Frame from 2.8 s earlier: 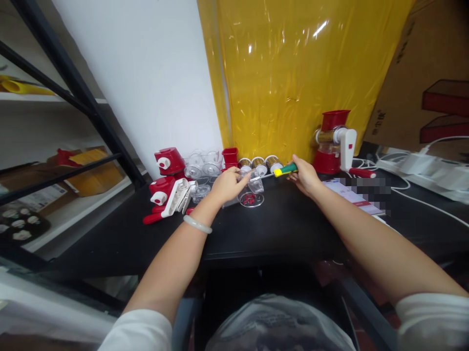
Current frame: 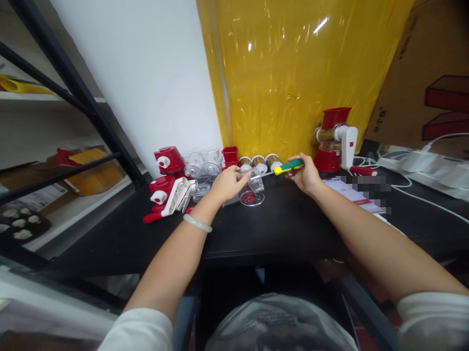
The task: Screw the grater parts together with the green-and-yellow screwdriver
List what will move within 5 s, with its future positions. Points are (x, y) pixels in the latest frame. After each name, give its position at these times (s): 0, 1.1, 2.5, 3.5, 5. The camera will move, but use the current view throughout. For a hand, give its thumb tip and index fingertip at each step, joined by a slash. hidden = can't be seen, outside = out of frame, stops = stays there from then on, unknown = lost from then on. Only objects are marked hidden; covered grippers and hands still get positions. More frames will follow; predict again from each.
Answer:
left hand: (250, 173)/(245, 185) (253, 175)/(244, 184) (255, 185)/(235, 190) stops
right hand: (298, 150)/(293, 161) (293, 157)/(292, 160) (291, 154)/(290, 160) (291, 151)/(289, 161) (290, 156)/(289, 161)

